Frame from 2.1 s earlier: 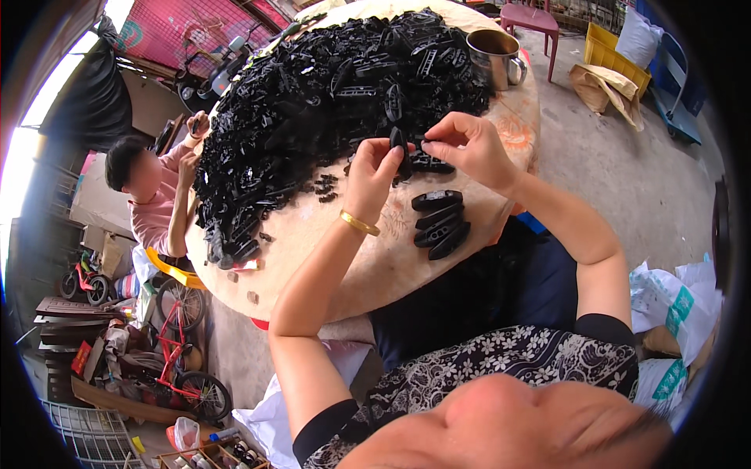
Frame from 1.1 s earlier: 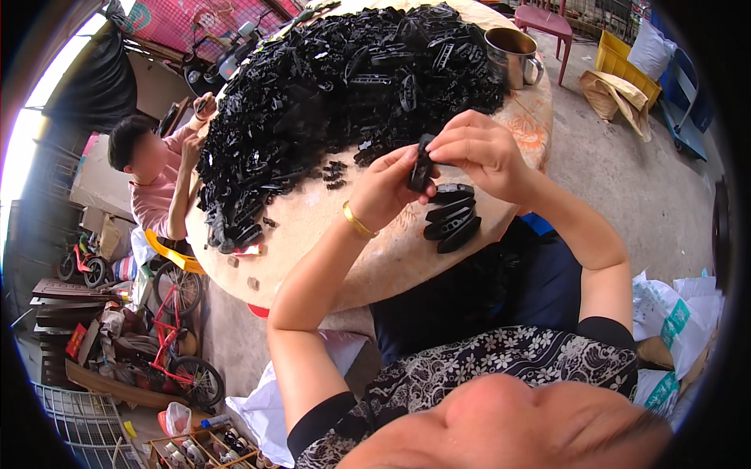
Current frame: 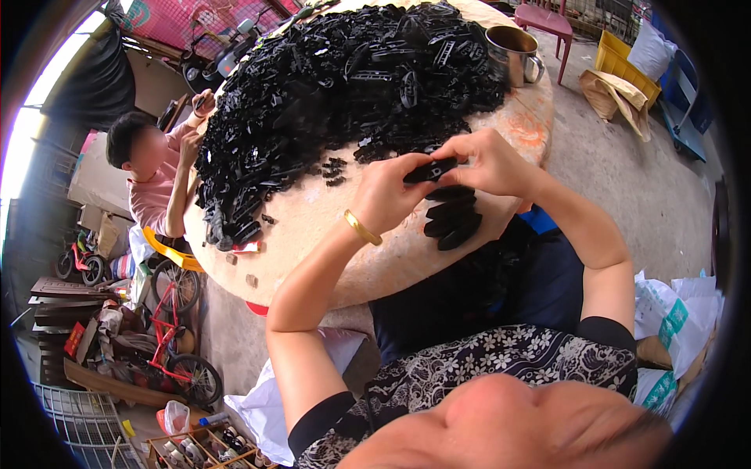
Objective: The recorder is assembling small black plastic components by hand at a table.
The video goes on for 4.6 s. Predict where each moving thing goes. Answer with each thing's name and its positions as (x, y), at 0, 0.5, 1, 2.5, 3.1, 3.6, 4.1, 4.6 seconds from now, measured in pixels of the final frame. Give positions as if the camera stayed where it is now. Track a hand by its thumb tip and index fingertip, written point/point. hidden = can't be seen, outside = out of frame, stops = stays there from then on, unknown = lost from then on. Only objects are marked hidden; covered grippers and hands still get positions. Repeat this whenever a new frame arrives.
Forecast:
black oval plastic shell: (429, 171) (443, 196) stops
black oval plastic shell: hidden hidden (414, 128) (425, 160) (439, 172) (438, 187) stops
black oval plastic shell: hidden hidden hidden hidden hidden hidden (389, 113) (431, 149)
left hand: (433, 187)/(429, 160) (418, 101)/(393, 96) (405, 133)/(398, 118) (432, 161)/(439, 151) (439, 185)/(444, 160) (379, 84)/(385, 73) (380, 107)/(375, 95) (427, 158)/(423, 138)
right hand: (444, 182)/(436, 160) (454, 146)/(461, 142) (465, 125)/(465, 119) (458, 171)/(444, 162) (453, 144)/(446, 130) (466, 125)/(465, 119) (469, 117)/(468, 112) (445, 143)/(443, 138)

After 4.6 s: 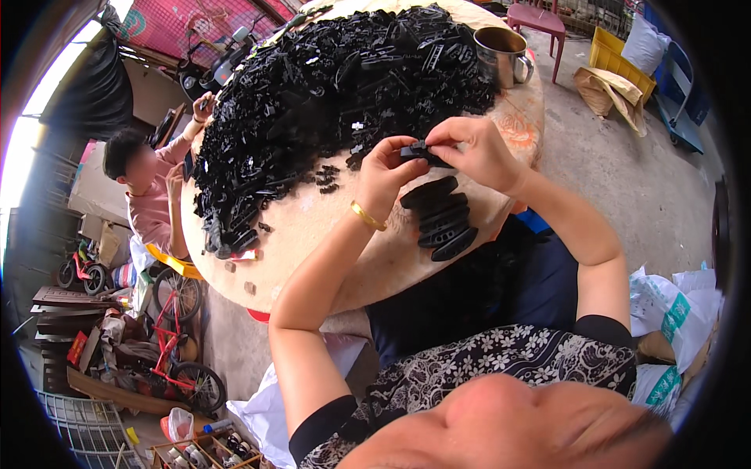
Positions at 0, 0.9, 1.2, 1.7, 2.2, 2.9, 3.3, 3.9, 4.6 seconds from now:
black oval plastic shell: (422, 154) (413, 177) (416, 170) (421, 168) (458, 193) stops
black oval plastic shell: hidden hidden hidden hidden (437, 158) (424, 159) (416, 159) (420, 163) (424, 167)
left hand: (420, 162)/(415, 142) (411, 151)/(423, 159) (419, 176)/(423, 158) (423, 180)/(423, 156) (433, 173)/(435, 150) (428, 166)/(426, 149) (424, 164)/(423, 145) (407, 153)/(427, 145) (428, 182)/(427, 152)
right hand: (437, 146)/(434, 142) (446, 173)/(431, 168) (447, 174)/(431, 167) (435, 167)/(431, 152) (451, 150)/(444, 141) (439, 152)/(432, 144) (444, 158)/(436, 153) (443, 157)/(435, 155) (439, 172)/(429, 149)

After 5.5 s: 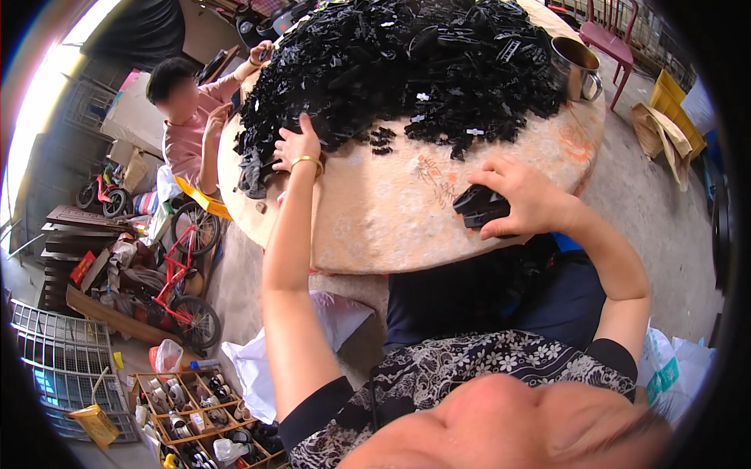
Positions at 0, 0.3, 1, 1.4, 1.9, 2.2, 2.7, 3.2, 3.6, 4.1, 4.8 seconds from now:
black oval plastic shell: (479, 205) (482, 221) hidden hidden hidden hidden hidden hidden hidden hidden hidden
black oval plastic shell: (472, 197) (476, 216) hidden hidden hidden hidden hidden hidden hidden hidden hidden
black oval plastic shell: hidden hidden hidden hidden hidden (465, 98) (473, 138) (470, 152) (468, 178) (478, 172) (495, 212)
left hand: (306, 114)/(280, 132) (329, 89)/(312, 111) (439, 67)/(401, 52) (428, 71)/(402, 40) (497, 101)/(496, 84) (471, 110)/(467, 93) (470, 148)/(469, 127) (460, 131)/(479, 126) (474, 147)/(479, 163) (479, 188)/(481, 163) (443, 161)/(428, 140)
right hand: (484, 233)/(479, 181) (488, 251)/(486, 207) (488, 160)/(491, 129) (494, 150)/(497, 134) (502, 146)/(498, 136) (503, 137)/(504, 128) (494, 146)/(498, 138) (498, 151)/(496, 139) (497, 173)/(487, 163) (494, 183)/(487, 160) (512, 158)/(515, 143)

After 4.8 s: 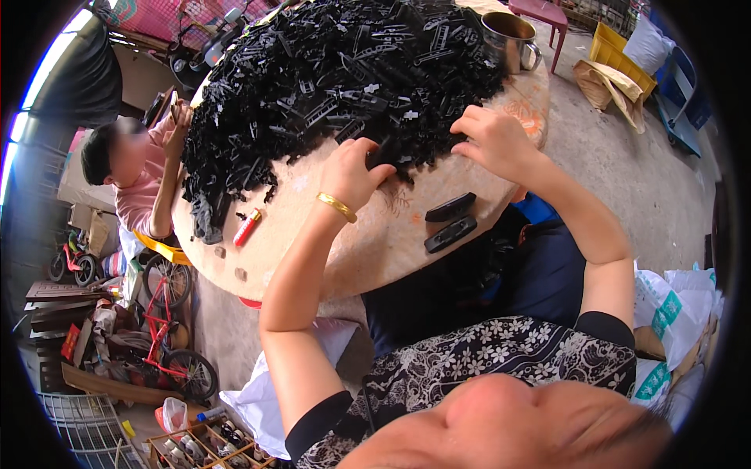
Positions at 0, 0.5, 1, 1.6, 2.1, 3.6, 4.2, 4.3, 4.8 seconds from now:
black oval plastic shell: (379, 154) (417, 158) (411, 157) (417, 160) (441, 200) stops
black oval plastic shell: hidden hidden hidden hidden hidden (409, 142) (433, 167) (443, 182) (446, 189)
left hand: (388, 167)/(369, 150) (418, 167)/(414, 141) (417, 164)/(416, 146) (427, 168)/(419, 146) (356, 138)/(345, 115) (412, 152)/(404, 132) (421, 165)/(415, 138) (395, 154)/(389, 132) (352, 150)/(342, 138)
right hand: (458, 149)/(458, 133) (449, 140)/(444, 128) (440, 169)/(431, 159) (435, 169)/(426, 152) (441, 163)/(436, 152) (437, 152)/(430, 138) (448, 181)/(443, 163) (460, 190)/(457, 173) (452, 147)/(461, 140)

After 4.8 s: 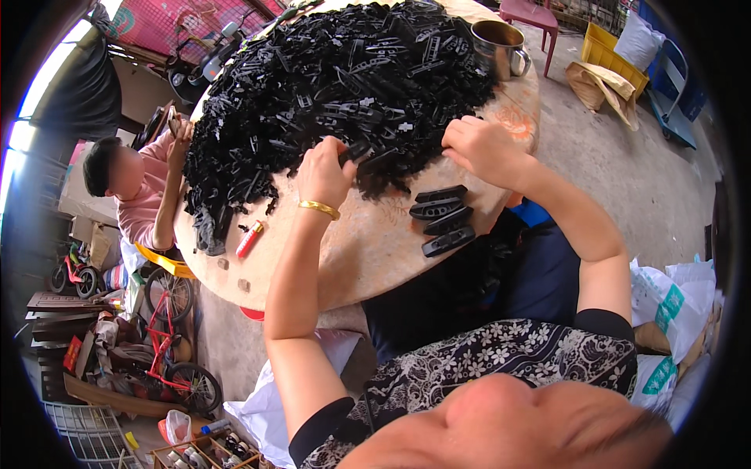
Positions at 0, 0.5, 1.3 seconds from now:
black oval plastic shell: (353, 152) (411, 164) (411, 179)
left hand: (350, 162)/(340, 150) (421, 175)/(417, 154) (403, 158)/(425, 158)
right hand: (446, 155)/(454, 148) (436, 165)/(433, 156) (442, 172)/(429, 169)

